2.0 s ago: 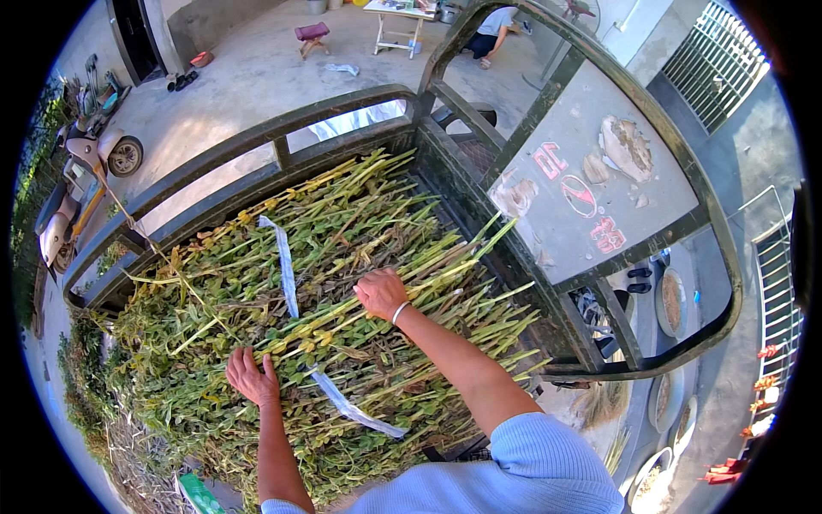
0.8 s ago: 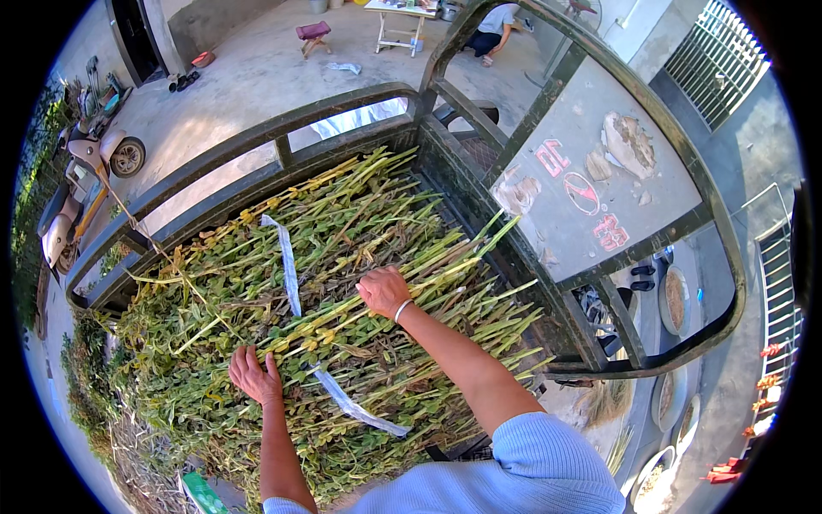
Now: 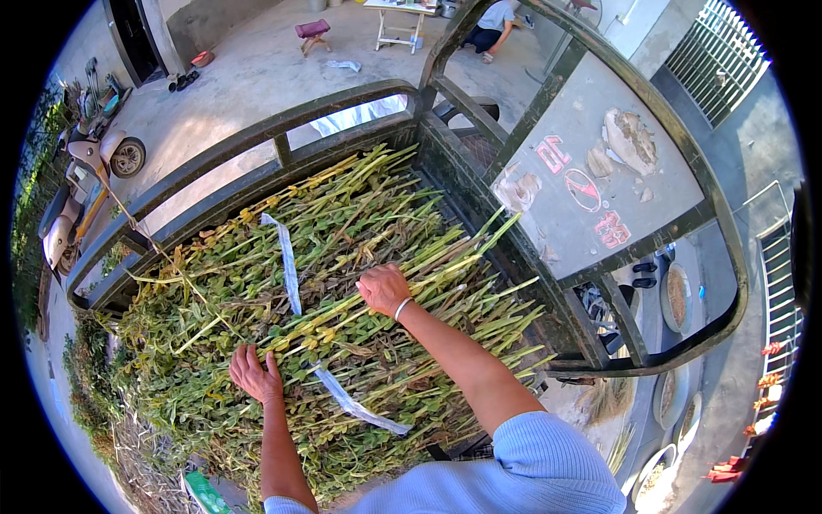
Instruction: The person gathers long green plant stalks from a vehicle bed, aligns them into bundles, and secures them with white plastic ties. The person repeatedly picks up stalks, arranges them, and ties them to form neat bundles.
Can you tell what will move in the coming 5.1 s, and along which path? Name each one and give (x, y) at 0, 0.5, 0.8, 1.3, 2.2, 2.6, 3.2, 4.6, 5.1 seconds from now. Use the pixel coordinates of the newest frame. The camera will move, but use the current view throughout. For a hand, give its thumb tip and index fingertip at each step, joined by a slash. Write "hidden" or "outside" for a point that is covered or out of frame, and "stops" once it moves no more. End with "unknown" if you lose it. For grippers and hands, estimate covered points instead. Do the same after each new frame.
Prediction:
left hand: (267, 351)/(251, 346) (268, 352)/(251, 346) (268, 351)/(251, 345) (267, 350)/(250, 344) (268, 349)/(251, 344) (266, 348)/(250, 342) (268, 347)/(252, 340) (393, 473)/(398, 470) (400, 467)/(406, 462)
right hand: (359, 284)/(369, 287) (359, 284)/(369, 287) (360, 284)/(370, 287) (359, 283)/(369, 285) (361, 280)/(370, 283) (360, 279)/(369, 282) (448, 406)/(449, 403) (460, 417)/(453, 405) (457, 404)/(450, 396)

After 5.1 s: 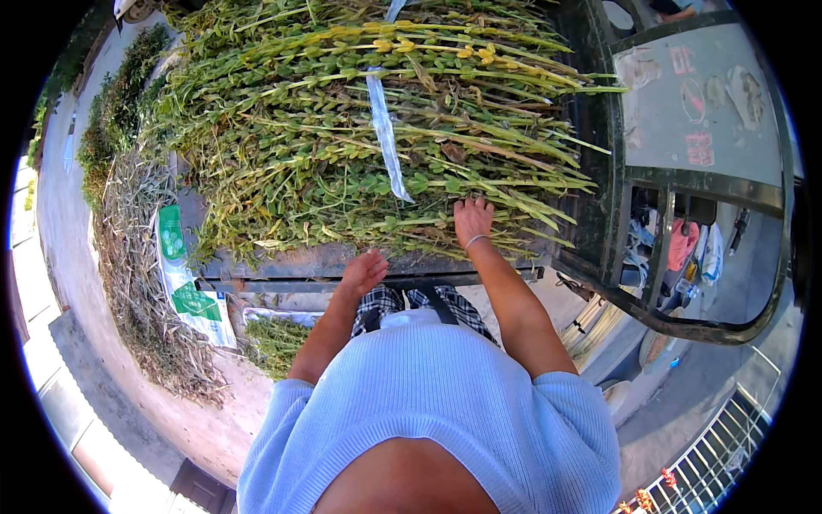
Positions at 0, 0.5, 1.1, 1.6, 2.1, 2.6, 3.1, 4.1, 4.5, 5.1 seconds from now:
bunch of green stalks with plump pods: (405, 229) (417, 229) (418, 219) (413, 223) (418, 243) (419, 236) (412, 231) (405, 245) (391, 245) (379, 258)
left hand: (370, 250)/(378, 251) (362, 233)/(375, 233) (363, 226)/(370, 225) (350, 215)/(366, 221) (368, 233)/(372, 230) (383, 227)/(390, 220) (392, 230)/(395, 222) (359, 261)/(385, 240) (304, 248)/(338, 215) (315, 271)/(344, 211)
right hand: (465, 219)/(464, 207) (460, 235)/(463, 218) (465, 211)/(463, 203) (458, 233)/(451, 219) (449, 223)/(451, 193) (443, 198)/(440, 193) (431, 225)/(429, 218) (435, 260)/(428, 246) (445, 279)/(444, 264) (514, 312)/(495, 279)

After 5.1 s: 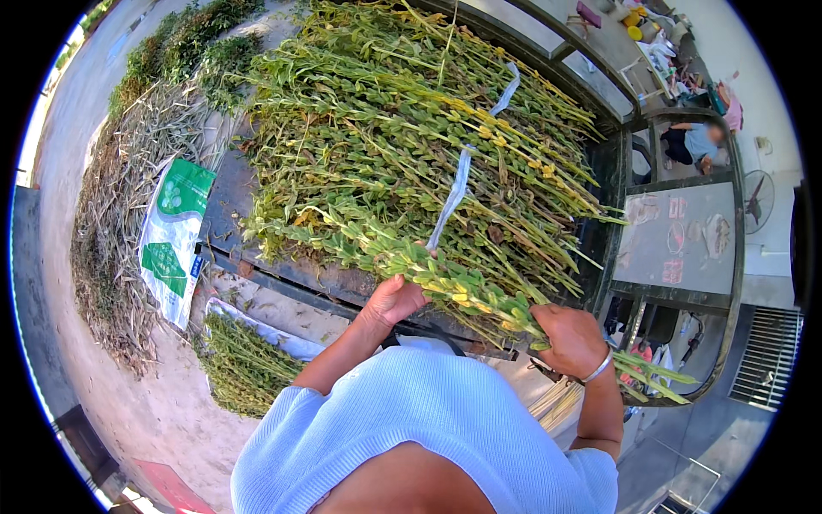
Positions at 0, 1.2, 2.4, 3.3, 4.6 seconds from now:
bunch of green stalks with plump pods: (456, 285) (460, 140) (448, 138) (450, 120) (459, 122)
left hand: (398, 277)/(423, 243) (399, 73)/(406, 75) (389, 113)/(378, 113) (355, 260)/(354, 259) (372, 299)/(368, 300)
right hand: (545, 345)/(539, 318) (514, 143)/(508, 131) (509, 150)/(508, 135) (513, 160)/(515, 153) (448, 300)/(450, 274)

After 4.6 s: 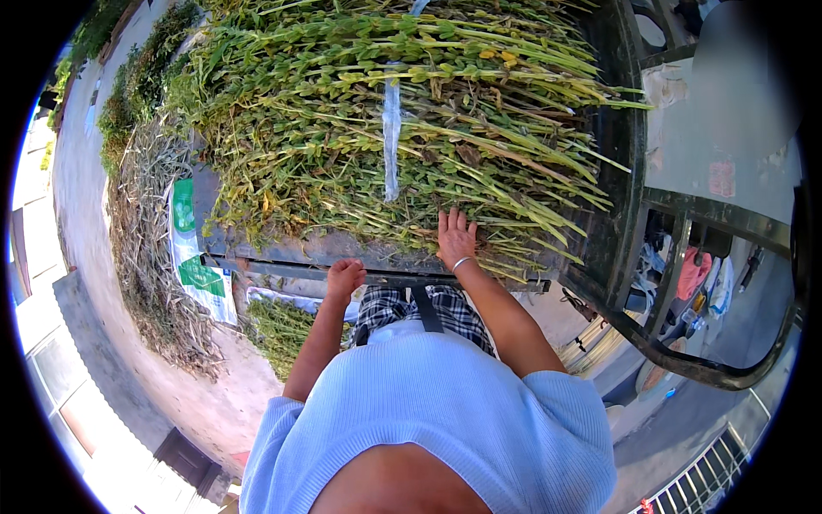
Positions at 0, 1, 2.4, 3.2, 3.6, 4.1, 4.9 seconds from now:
bunch of thin pale green stalks: (411, 229) (433, 208) (420, 162) (433, 160) (464, 175) (470, 149) (436, 163)
left hand: (359, 261)/(357, 262) (396, 234)/(400, 235) (341, 160)/(366, 143) (406, 155)/(415, 146) (396, 163)/(405, 156) (365, 158)/(375, 141) (339, 164)/(353, 147)
right hand: (447, 240)/(441, 211) (465, 216)/(459, 191) (462, 191)/(457, 153) (403, 153)/(408, 148) (514, 80)/(561, 79) (570, 177)/(565, 163) (516, 220)/(514, 150)

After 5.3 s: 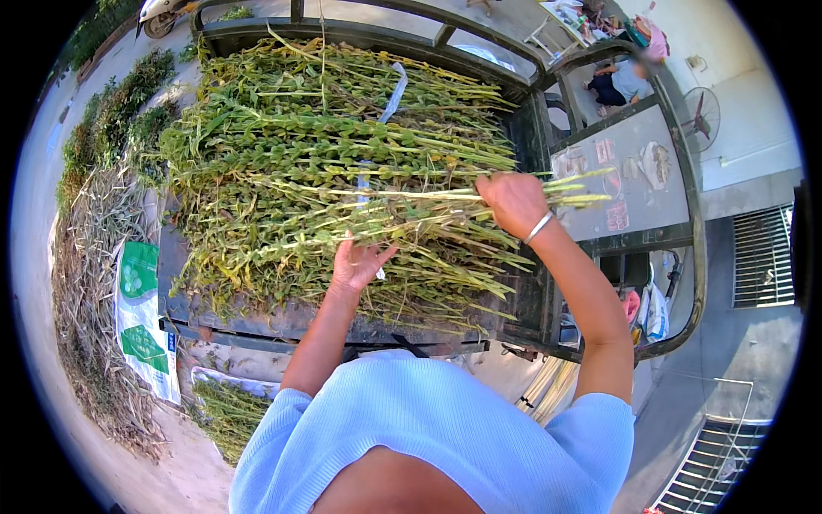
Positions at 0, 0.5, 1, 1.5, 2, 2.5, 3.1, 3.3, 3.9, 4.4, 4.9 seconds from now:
bunch of thin pale green stalks: (417, 216) (426, 135) (381, 93) (383, 147) (379, 134) (385, 111) (374, 148) (381, 143) (380, 151) (374, 139) (374, 139)
left hand: (351, 236)/(368, 221) (290, 230)/(336, 191) (236, 60)/(259, 53) (333, 110)/(311, 103) (302, 65)/(311, 72) (122, 298)/(134, 297) (239, 340)/(231, 336) (239, 332)/(236, 332) (267, 324)/(264, 322) (267, 336)/(264, 333) (287, 356)/(283, 352)
right hand: (496, 203)/(494, 194) (536, 81)/(535, 78) (506, 89)/(501, 75) (459, 122)/(456, 114) (470, 127)/(471, 121) (482, 133)/(478, 116) (451, 157)/(443, 141) (463, 145)/(456, 134) (455, 176)/(455, 139) (447, 178)/(455, 145) (412, 318)/(418, 302)

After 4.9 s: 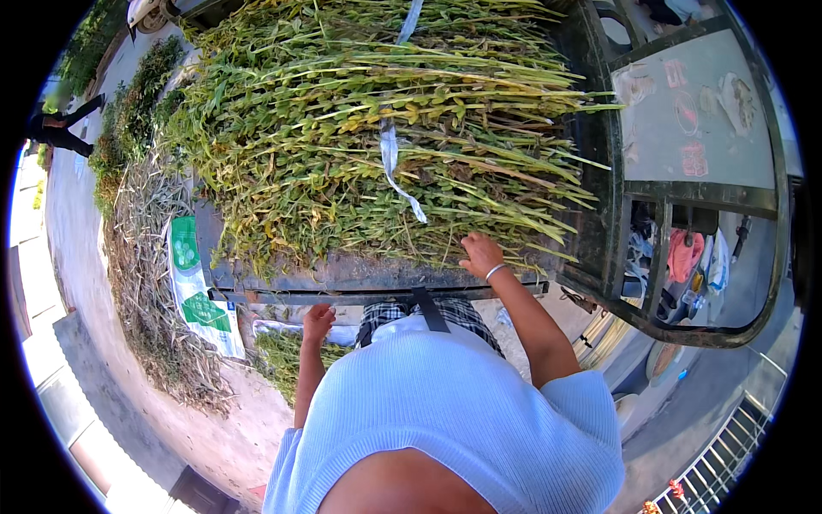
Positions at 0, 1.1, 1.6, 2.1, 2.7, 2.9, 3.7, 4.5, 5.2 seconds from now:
bunch of green and brown stalks: (417, 242) (428, 246) (416, 234) (392, 237) (359, 210) (343, 203) (272, 129) (337, 82) (375, 153)
left hand: (333, 309)/(330, 305) (378, 276)/(384, 277) (344, 229)/(372, 218) (315, 220)/(341, 210) (281, 208)/(310, 197) (258, 207)/(289, 187) (326, 227)/(337, 226) (285, 188)/(318, 169) (373, 155)/(396, 147)
right hand: (460, 261)/(466, 243) (471, 263)/(473, 245) (470, 254)/(473, 236) (453, 245)/(450, 223) (455, 212)/(440, 176) (466, 200)/(443, 160) (522, 172)/(514, 122) (410, 132)/(405, 126) (435, 183)/(428, 157)

